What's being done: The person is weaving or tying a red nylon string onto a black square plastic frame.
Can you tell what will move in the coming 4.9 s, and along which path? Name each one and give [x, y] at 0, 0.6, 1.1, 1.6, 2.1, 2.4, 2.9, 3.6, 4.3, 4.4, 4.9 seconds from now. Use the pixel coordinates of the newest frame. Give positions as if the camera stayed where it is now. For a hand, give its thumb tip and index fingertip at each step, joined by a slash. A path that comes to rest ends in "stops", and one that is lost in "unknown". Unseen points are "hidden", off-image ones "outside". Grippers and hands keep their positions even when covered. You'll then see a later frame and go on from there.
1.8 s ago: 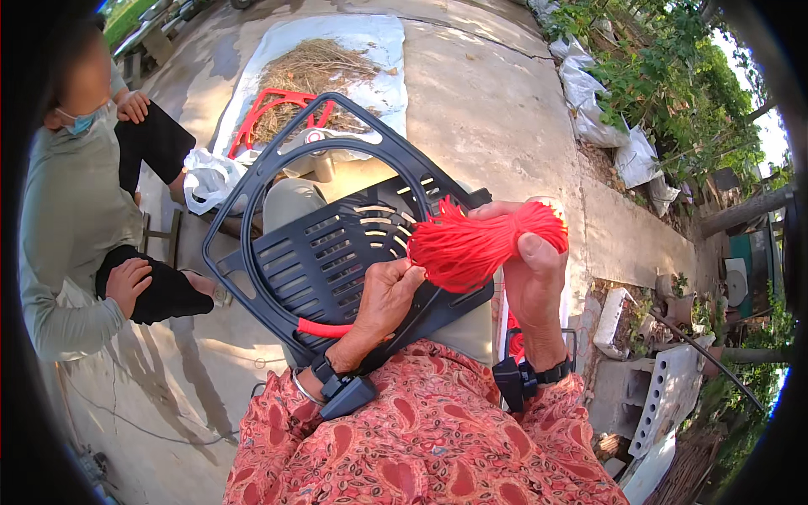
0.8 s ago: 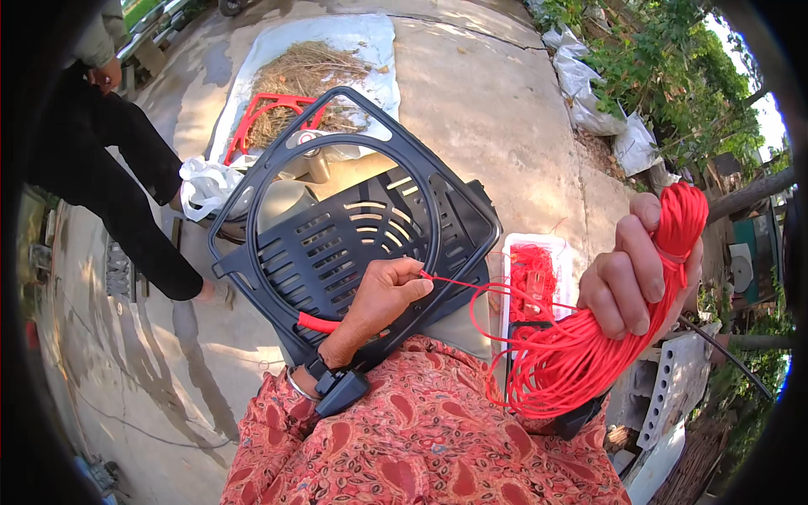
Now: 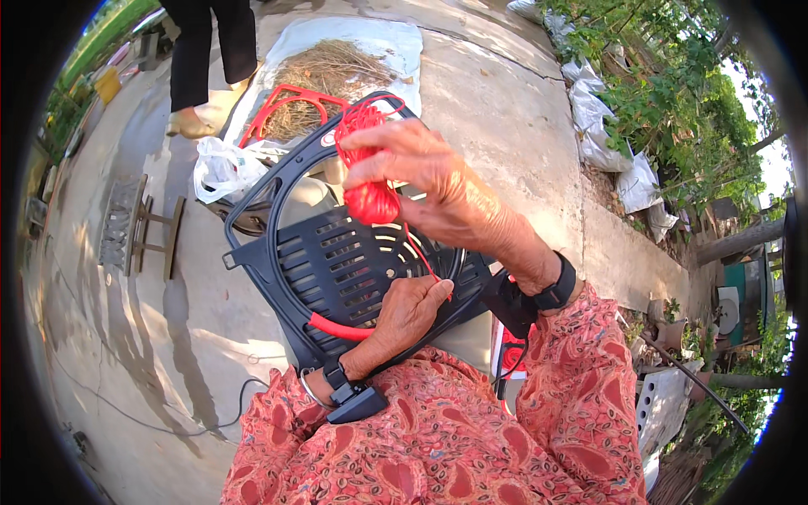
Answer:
red nylon string bundle: [367, 170] [407, 223] [401, 222] [494, 249] [591, 353] [586, 354] [466, 179] [387, 218] [413, 255] [413, 255] [424, 259]
left hand: [450, 283]/[439, 299] [440, 279]/[424, 298] [428, 278]/[415, 292] [427, 276]/[418, 292] [422, 267]/[428, 289] [435, 288]/[432, 294] [445, 282]/[432, 297] [445, 284]/[433, 298] [441, 280]/[431, 294] [435, 276]/[424, 292] [447, 298]/[434, 308]
right hand: [387, 199]/[362, 186] [483, 235]/[479, 229] [446, 273]/[454, 256] [516, 244]/[515, 237] [631, 313]/[614, 319] [623, 310]/[605, 316] [527, 57]/[474, 97] [432, 250]/[429, 240] [428, 233]/[428, 227] [460, 245]/[465, 242] [464, 298]/[478, 283]

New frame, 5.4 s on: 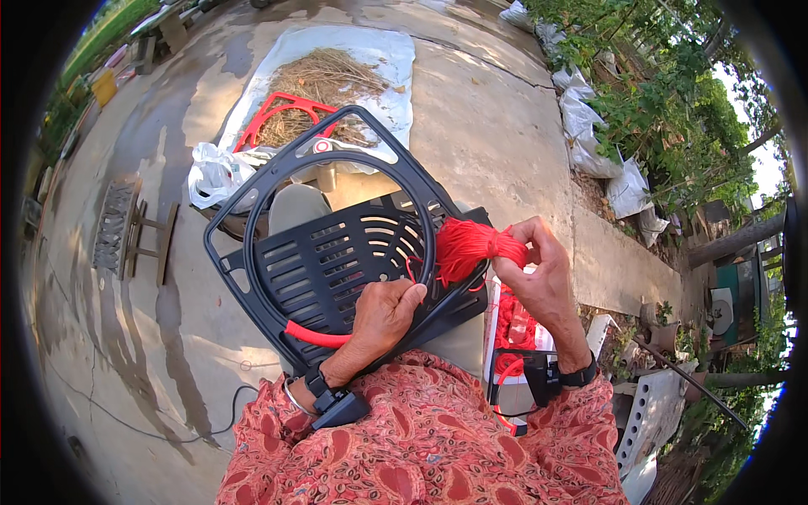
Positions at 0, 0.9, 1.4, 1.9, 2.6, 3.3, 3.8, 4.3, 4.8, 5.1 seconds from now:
red nylon string bundle: [477, 247] [577, 312] [532, 302] [463, 293] [583, 316] [473, 304] [466, 289] [470, 294] [512, 311] [507, 307]
black square plastic frame: [343, 246] [349, 237] [344, 241] [322, 242] [322, 246] [335, 242] [338, 243] [344, 242] [355, 245] [361, 241]
left hand: [423, 288]/[409, 305] [437, 292]/[435, 293] [427, 277]/[427, 289] [409, 259]/[407, 277] [412, 253]/[419, 266] [416, 257]/[428, 271] [419, 269]/[425, 281] [421, 285]/[426, 295] [430, 293]/[436, 302] [437, 300]/[436, 305]
right hand: [500, 261]/[514, 251] [617, 307]/[613, 299] [551, 273]/[554, 261] [467, 277]/[470, 269] [618, 291]/[609, 286] [457, 311]/[457, 296] [450, 269]/[454, 267] [456, 271]/[460, 267] [482, 313]/[488, 304] [490, 328]/[486, 303]

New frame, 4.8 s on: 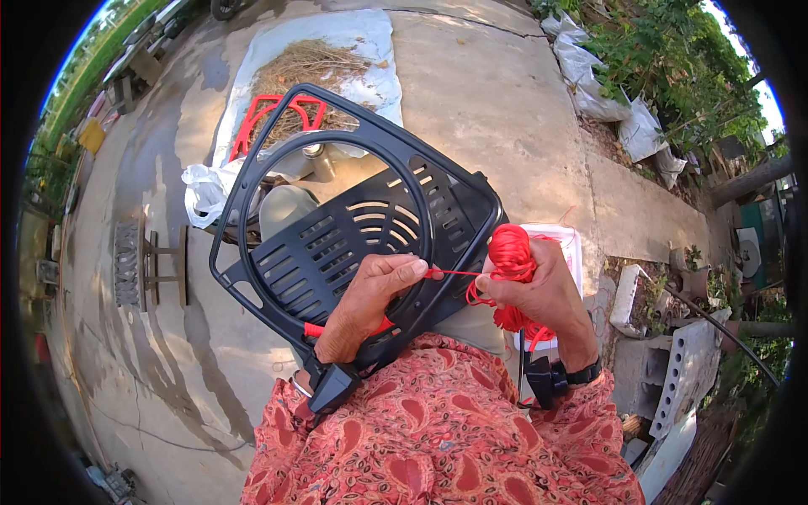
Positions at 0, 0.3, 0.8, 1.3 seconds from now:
red nylon string bundle: [515, 278] [505, 275] [397, 245] [343, 191]
left hand: [427, 268]/[436, 277] [437, 274]/[438, 279] [443, 273]/[446, 261] [437, 254]/[442, 271]
right hand: [481, 284]/[489, 272] [488, 300]/[482, 273] [403, 275]/[405, 239] [335, 214]/[331, 187]

